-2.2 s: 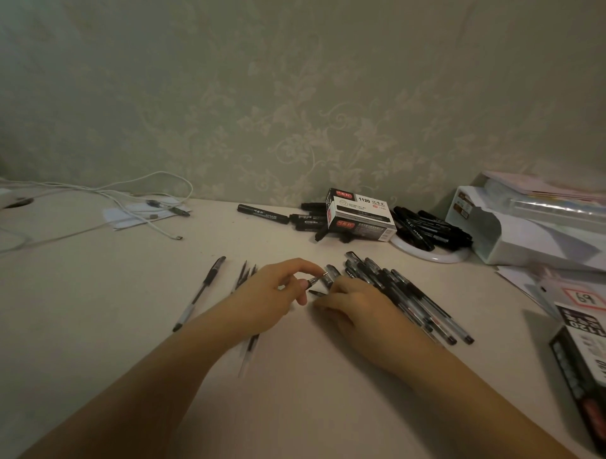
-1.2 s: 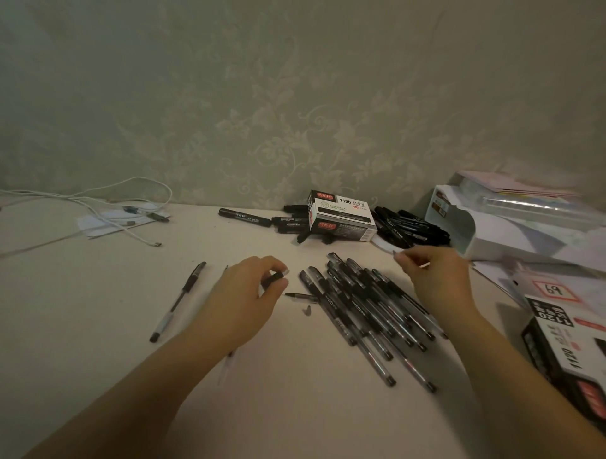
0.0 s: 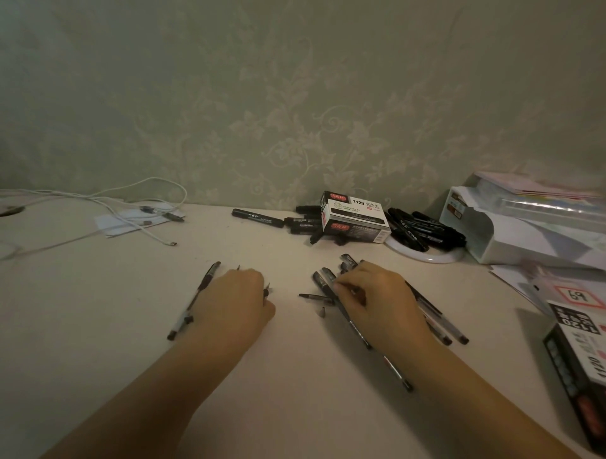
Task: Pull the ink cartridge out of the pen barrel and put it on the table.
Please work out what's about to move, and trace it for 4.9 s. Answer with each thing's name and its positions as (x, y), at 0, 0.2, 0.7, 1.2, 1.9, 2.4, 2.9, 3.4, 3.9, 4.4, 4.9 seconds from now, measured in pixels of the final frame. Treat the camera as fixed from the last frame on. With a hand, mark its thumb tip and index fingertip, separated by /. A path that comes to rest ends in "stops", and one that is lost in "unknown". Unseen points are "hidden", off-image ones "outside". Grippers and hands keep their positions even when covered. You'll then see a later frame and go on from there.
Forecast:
clear gel pen with black grip: (265, 292) (266, 285) (298, 284) (298, 286) (299, 286) (292, 279) (301, 292) (303, 291) (304, 288) (303, 289) (296, 275)
thin black ink cartridge: hidden (270, 277) (348, 267) (361, 261) (366, 257) (314, 265) (323, 282) hidden hidden hidden hidden
small metal pen tip cone: (322, 312) (322, 312) (322, 312) (322, 312) (322, 312) (329, 295) (337, 276) (324, 286) (325, 284) (329, 283) (323, 271)
left hand: (260, 290)/(252, 300) (264, 278)/(256, 290) (323, 276)/(324, 280) (322, 277)/(329, 282) (323, 277)/(329, 282) (312, 270)/(319, 273) (322, 283)/(327, 287) (315, 284)/(330, 288) (320, 288)/(335, 280) (322, 288)/(335, 281) (312, 273)/(318, 264)
right hand: (335, 283)/(330, 280) (334, 283)/(329, 282) (351, 261)/(341, 264) (385, 247)/(374, 248) (386, 243)/(376, 243) (313, 306)/(312, 288) (339, 266)/(336, 264) (328, 286)/(324, 282) (328, 281)/(329, 292) (333, 275)/(340, 302) (335, 263)/(323, 285)

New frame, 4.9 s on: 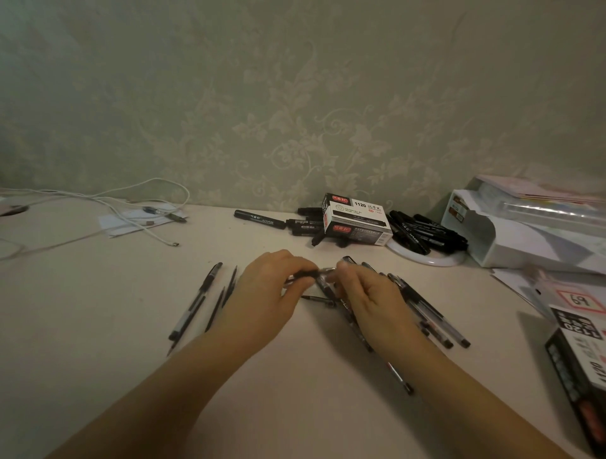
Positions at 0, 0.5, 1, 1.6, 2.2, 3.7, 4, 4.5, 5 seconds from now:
clear gel pen with black grip: (298, 276) (287, 281) (297, 289) (301, 285) (192, 272) (184, 305) stops
clear gel pen with black grip: hidden hidden hidden hidden hidden (304, 287) (295, 278) (301, 296) (307, 291)
clear pen cap with black clip: (318, 300) (328, 281) (326, 290) (324, 286) (199, 262) (205, 273) stops
clear pen cap with black clip: hidden hidden hidden hidden hidden (331, 275) (332, 276) (325, 318) (325, 318)
small metal pen tip cone: (325, 273) (312, 279) hidden hidden hidden hidden hidden hidden hidden
small metal pen tip cone: hidden hidden hidden hidden hidden hidden (306, 271) (319, 293) (330, 290)
left hand: (313, 275)/(319, 266) (299, 277)/(307, 271) (313, 288)/(316, 286) (316, 284)/(321, 284) (192, 266)/(186, 274) (326, 277)/(330, 291) (308, 281)/(298, 279) (315, 293)/(313, 287) (318, 285)/(323, 289)
right hand: (337, 265)/(324, 286) (343, 281)/(334, 282) (331, 289)/(323, 284) (333, 287)/(324, 280) (334, 292)/(338, 293) (328, 273)/(326, 277) (334, 282)/(338, 278) (327, 286)/(327, 292) (317, 293)/(321, 278)

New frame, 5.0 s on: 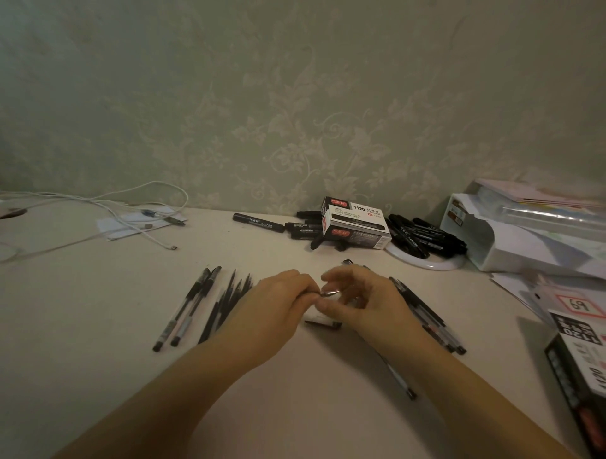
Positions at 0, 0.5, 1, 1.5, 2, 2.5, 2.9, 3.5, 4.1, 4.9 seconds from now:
clear gel pen with black grip: (305, 295) (306, 292) (304, 292) (306, 291) (309, 290) (271, 285) (239, 280) (260, 283) (292, 289) (293, 286)
thin black ink cartridge: hidden hidden (319, 288) (322, 284) (353, 269) (404, 283) hidden hidden hidden hidden
thin black ink cartridge: hidden hidden hidden hidden hidden hidden (248, 331) (262, 325) (368, 260) (317, 272)
small metal pen tip cone: (328, 294) (326, 292) (328, 302) (330, 313) stops
left hand: (316, 290)/(321, 294) (319, 291)/(323, 294) (311, 288)/(317, 278) (321, 288)/(329, 276) (319, 286)/(337, 268) (285, 283)/(286, 271) (252, 277)/(238, 290) (274, 292)/(258, 304) (314, 278)/(324, 281) (316, 276)/(326, 276)
right hand: (315, 298)/(319, 283) (327, 282)/(325, 290) (332, 303)/(321, 301) (323, 282)/(316, 282) (357, 262)/(348, 260) (412, 287)/(410, 291) (400, 271)/(401, 276) (335, 279)/(331, 279) (375, 253)/(362, 253) (331, 287)/(324, 285)

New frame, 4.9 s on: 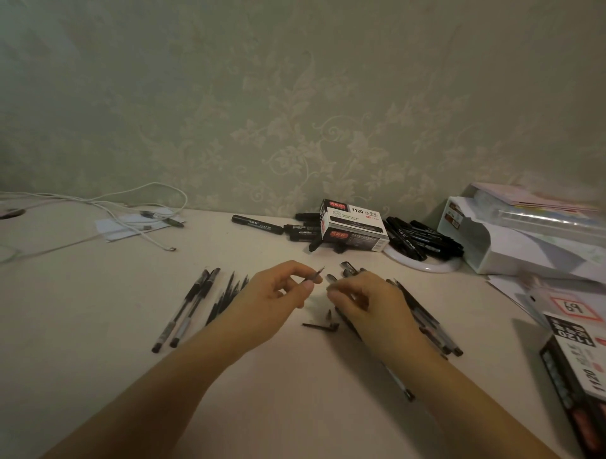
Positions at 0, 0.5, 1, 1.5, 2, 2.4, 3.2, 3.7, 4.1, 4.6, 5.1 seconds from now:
clear gel pen with black grip: (292, 288) (294, 293) (296, 302) (299, 299) (298, 297) (299, 294) (289, 293) (293, 297) (297, 294) (175, 267) (165, 285)
clear gel pen with black grip: (386, 367) (386, 367) (386, 367) (386, 367) (386, 367) (386, 367) (386, 367) (386, 367) (386, 367) (386, 367) (340, 318)
clear pen cap with black clip: (320, 326) (320, 326) (320, 326) (320, 326) (320, 326) (320, 326) (337, 292) (324, 295) (321, 293) (188, 257) (183, 265)
small metal pen tip cone: (329, 315) (343, 274) (324, 290) (322, 294) (324, 292) (326, 291) (315, 290) hidden hidden hidden hidden
left hand: (314, 278)/(324, 278) (315, 284)/(325, 282) (320, 295)/(322, 293) (320, 298)/(326, 294) (318, 295)/(324, 288) (322, 294)/(330, 287) (300, 293)/(312, 288) (311, 296)/(318, 293) (313, 292)/(320, 289) (181, 266)/(175, 270) (197, 265)/(185, 267)
right hand: (329, 289)/(322, 287) (348, 268)/(343, 265) (324, 291)/(321, 285) (322, 288)/(322, 292) (325, 290)/(325, 298) (326, 280)/(332, 307) (336, 297)/(332, 290) (324, 297)/(320, 289) (324, 294)/(319, 286) (340, 283)/(338, 271) (329, 311)/(346, 314)

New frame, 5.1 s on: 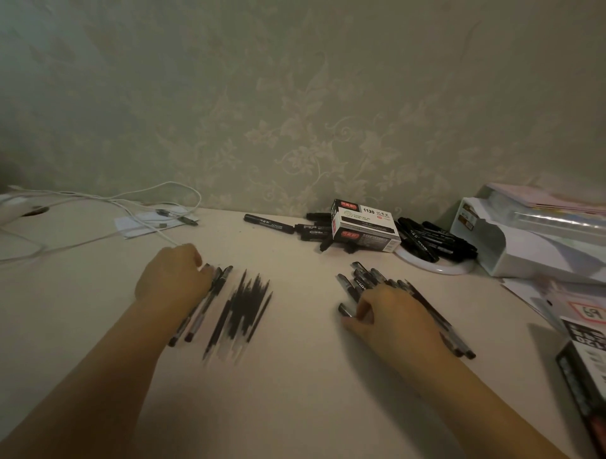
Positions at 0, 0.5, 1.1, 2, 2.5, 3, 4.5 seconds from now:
clear gel pen with black grip: (180, 282) (170, 300) stops
clear gel pen with black grip: (352, 317) (332, 329) (316, 282) (321, 287) (313, 289) (344, 294) (342, 298)
clear pen cap with black clip: (346, 310) (340, 277) (335, 271) (339, 277) (329, 299) hidden hidden
small metal pen tip cone: hidden hidden hidden hidden (322, 288) (329, 295) (339, 290)
left hand: (211, 263)/(199, 264) (337, 286)/(345, 304) (331, 283)/(324, 298) (341, 283)/(343, 280) (314, 289)/(314, 289) (332, 299)/(334, 293) (335, 293)/(340, 293)
right hand: (340, 310)/(356, 314) (339, 282)/(339, 305) (332, 280)/(328, 280) (342, 273)/(339, 278) (338, 302)/(335, 304) (330, 293)/(327, 289) (341, 286)/(339, 306)

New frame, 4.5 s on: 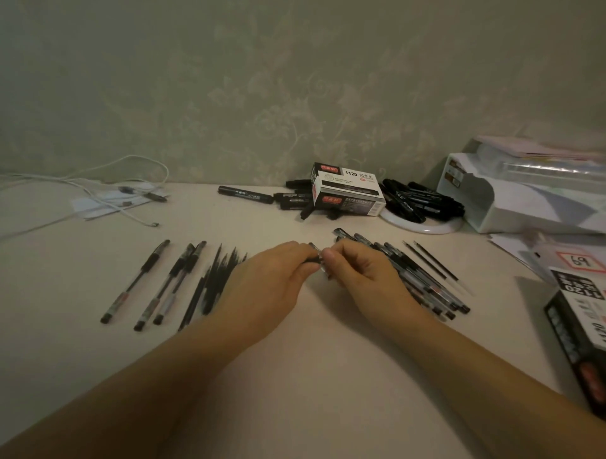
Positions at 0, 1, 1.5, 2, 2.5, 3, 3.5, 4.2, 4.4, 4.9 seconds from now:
clear gel pen with black grip: (311, 259) (296, 264) (294, 271) (291, 256) (293, 257) (290, 267) (287, 264) (256, 247) (246, 255) (255, 258)
thin black ink cartridge: hidden hidden hidden (300, 249) (305, 249) (311, 243) (386, 224) (401, 244) (403, 246) (411, 254)
small metal pen tip cone: (321, 256) (315, 258) (318, 258) (316, 266) (315, 274) (314, 281) stops
left hand: (317, 260)/(323, 259) (313, 261)/(316, 259) (314, 262)/(319, 259) (295, 251)/(307, 246) (298, 253)/(315, 239) (309, 253)/(321, 225) (303, 250)/(310, 232) (271, 247)/(258, 247) (258, 256)/(240, 257) (253, 258)/(245, 273)
right hand: (322, 252)/(322, 273) (320, 252)/(314, 251) (322, 251)/(316, 252) (318, 267)/(314, 264) (306, 275)/(300, 268) (322, 235)/(314, 233) (400, 191)/(390, 185) (401, 239)/(406, 243) (355, 226)/(352, 228) (318, 251)/(315, 254)

